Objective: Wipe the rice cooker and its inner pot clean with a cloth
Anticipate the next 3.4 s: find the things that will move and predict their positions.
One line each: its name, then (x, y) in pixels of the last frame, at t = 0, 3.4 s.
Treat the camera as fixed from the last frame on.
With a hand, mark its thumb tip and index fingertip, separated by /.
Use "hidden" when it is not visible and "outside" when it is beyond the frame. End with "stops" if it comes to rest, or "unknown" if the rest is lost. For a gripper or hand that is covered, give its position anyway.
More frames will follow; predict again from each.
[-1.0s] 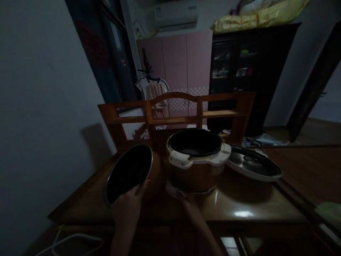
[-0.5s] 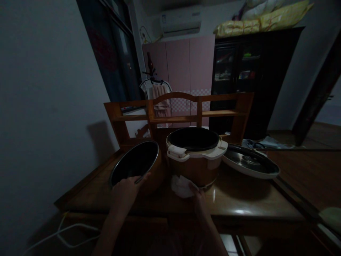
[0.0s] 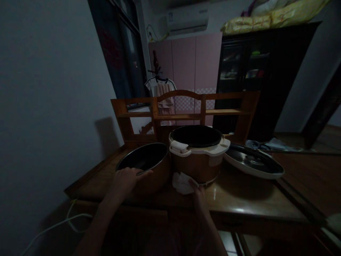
left hand: (146, 173)/(143, 172) (164, 175)/(158, 165)

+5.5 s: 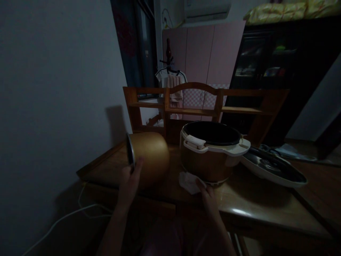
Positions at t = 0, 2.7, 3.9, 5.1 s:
white wiping cloth: (190, 183) (159, 183) (174, 162) (160, 145)
left hand: (143, 162)/(141, 174) (150, 185)/(151, 180) (156, 186)/(153, 182) (156, 186)/(151, 183)
right hand: (199, 182)/(197, 179) (160, 202)/(153, 185) (176, 178)/(170, 165) (164, 159)/(156, 147)

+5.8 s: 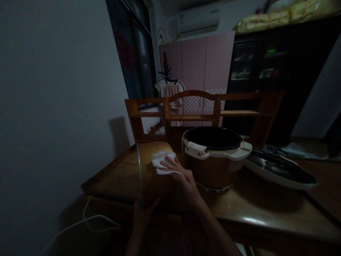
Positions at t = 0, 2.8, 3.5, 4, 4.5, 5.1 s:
white wiping cloth: (164, 162) (187, 187) (161, 161) (166, 171) (168, 186) (174, 159)
right hand: (175, 173)/(162, 169) (194, 191)/(189, 190) (163, 179)/(156, 163) (168, 192)/(161, 172) (169, 208)/(162, 189) (177, 179)/(172, 162)

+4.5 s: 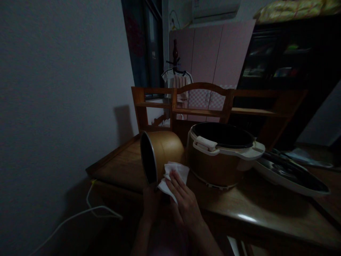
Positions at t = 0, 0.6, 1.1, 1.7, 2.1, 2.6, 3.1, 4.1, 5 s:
gold inner pot: (161, 156) (161, 157) (162, 156) (161, 158) (160, 158) (159, 159) (160, 158) (160, 160) (167, 164)
white wiping cloth: (173, 178) (182, 152) (188, 165) (183, 150) (184, 156) (185, 159) (187, 175) (177, 165) (198, 180)
left hand: (161, 186)/(164, 185) (163, 181)/(162, 180) (159, 180)/(157, 178) (159, 182)/(156, 184) (159, 184)/(156, 183) (159, 186)/(155, 185) (159, 183)/(155, 179) (160, 192)/(156, 182) (175, 188)/(171, 180)
right hand: (173, 200)/(167, 181) (183, 172)/(179, 155) (190, 177)/(186, 163) (185, 165)/(180, 151) (186, 172)/(182, 156) (187, 178)/(182, 161) (187, 191)/(183, 174) (178, 187)/(175, 164) (201, 200)/(198, 177)

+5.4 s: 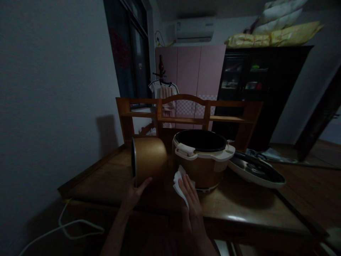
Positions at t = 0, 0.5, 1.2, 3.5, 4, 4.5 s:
gold inner pot: (149, 160) (150, 162) (151, 168) hidden hidden (152, 163)
white wiping cloth: (182, 182) (174, 178) (168, 169) (149, 181) (156, 190) (157, 191)
left hand: (151, 178)/(148, 174) (153, 185)/(153, 181) (155, 199)/(155, 194) unknown
right hand: (184, 203)/(181, 182) (177, 195)/(174, 178) (169, 189)/(166, 170) (151, 206)/(142, 185) (158, 216)/(150, 193) (158, 212)/(151, 193)

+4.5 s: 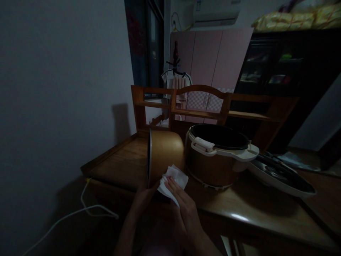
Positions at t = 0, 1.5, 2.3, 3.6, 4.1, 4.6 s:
white wiping cloth: (173, 183) (185, 164) (171, 159) (173, 173) (175, 175) (179, 175)
left hand: (158, 176)/(158, 172) (162, 182)/(157, 171) (161, 182)/(156, 171) unknown
right hand: (173, 204)/(167, 184) (190, 178)/(183, 163) (166, 181)/(163, 160) (170, 196)/(165, 174) (173, 197)/(168, 177) (178, 193)/(173, 176)

